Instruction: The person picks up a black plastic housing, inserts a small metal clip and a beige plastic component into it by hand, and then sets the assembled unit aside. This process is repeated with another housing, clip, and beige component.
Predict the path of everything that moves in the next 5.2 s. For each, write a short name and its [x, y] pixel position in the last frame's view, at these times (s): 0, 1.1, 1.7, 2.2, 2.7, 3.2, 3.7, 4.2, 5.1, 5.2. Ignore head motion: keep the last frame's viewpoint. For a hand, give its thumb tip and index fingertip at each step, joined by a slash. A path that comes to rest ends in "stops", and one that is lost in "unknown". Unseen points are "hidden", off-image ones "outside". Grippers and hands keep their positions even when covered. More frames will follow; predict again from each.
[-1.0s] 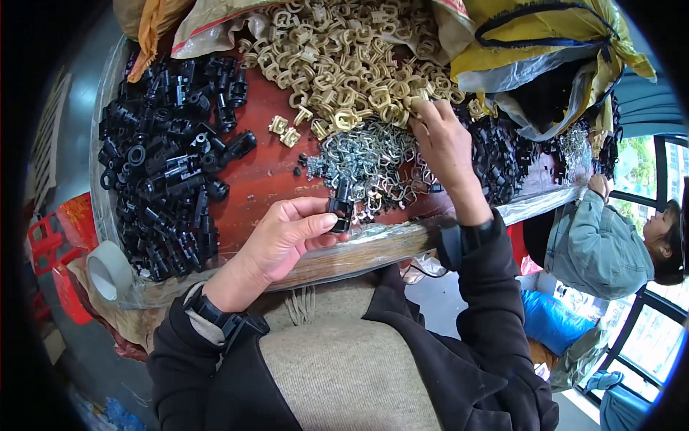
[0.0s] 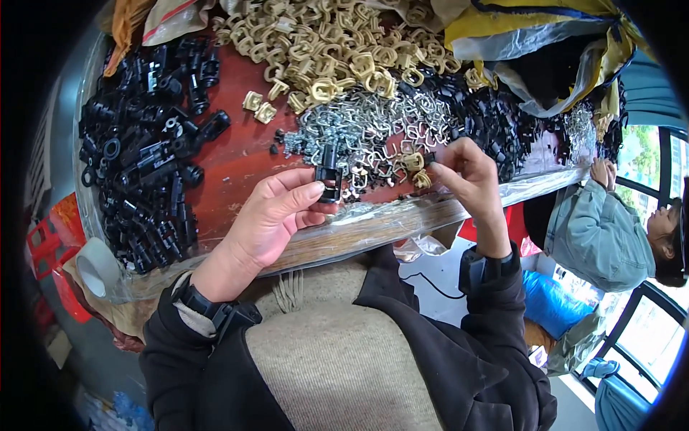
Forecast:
black plastic housing: [328, 175] [309, 189] [362, 227] [358, 209] [311, 196] [350, 210] [396, 210] [373, 171] [325, 224] [332, 230]
beige plastic component: [421, 179] [363, 180] [361, 235] [357, 214] [312, 205] [346, 214] [389, 211] [360, 176] [313, 221] [319, 224]
small black plastic insert: hidden hidden hidden hidden [431, 153] [359, 213] [402, 206] [376, 168] hidden hidden
large black plastic handle: hidden hidden hidden hidden hidden hidden hidden hidden [411, 208] [373, 223]
left hand: [316, 187]/[329, 178] [297, 203]/[310, 188] [339, 227]/[357, 225] [345, 210]/[359, 209] [302, 202]/[317, 195] [344, 219]/[354, 208] [394, 213]/[400, 210] [367, 180]/[369, 169] [314, 223]/[324, 207] [322, 229]/[328, 210]
right hand: [432, 170]/[444, 164] [373, 169]/[367, 181] [379, 238]/[369, 235] [370, 217]/[376, 204] [434, 157]/[435, 145] [354, 226]/[362, 199] [391, 230]/[411, 204] [485, 54]/[492, 50] [445, 176]/[406, 170] [395, 192]/[362, 193]

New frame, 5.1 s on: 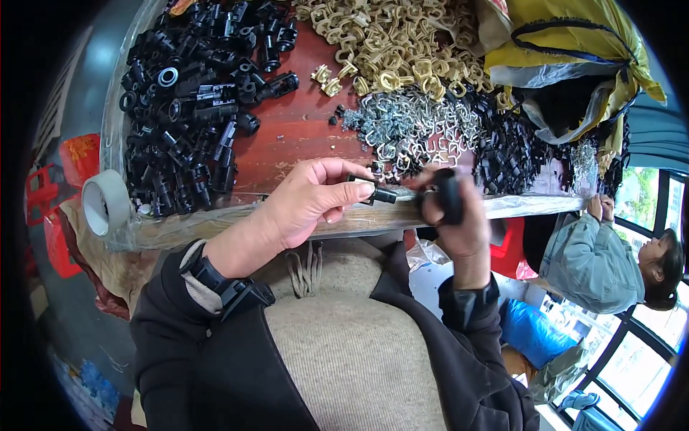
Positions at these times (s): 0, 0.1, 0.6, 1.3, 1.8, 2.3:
black plastic housing: [375, 193] [380, 200] [405, 184] [397, 195] hidden hidden
beige plastic component: [364, 189] [368, 192] [404, 181] hidden hidden hidden
large black plastic handle: [446, 196] [413, 203] [437, 195] [419, 211] [403, 251] [494, 239]
left hand: [368, 188]/[373, 179] [374, 194]/[377, 183] [407, 180]/[402, 173] [407, 193]/[403, 186] [391, 224]/[393, 196] [407, 199]/[393, 173]
right hand: [479, 171]/[446, 163] [439, 176]/[405, 176] [454, 170]/[423, 177] [449, 183]/[419, 181] [389, 301]/[369, 216] [487, 235]/[497, 222]

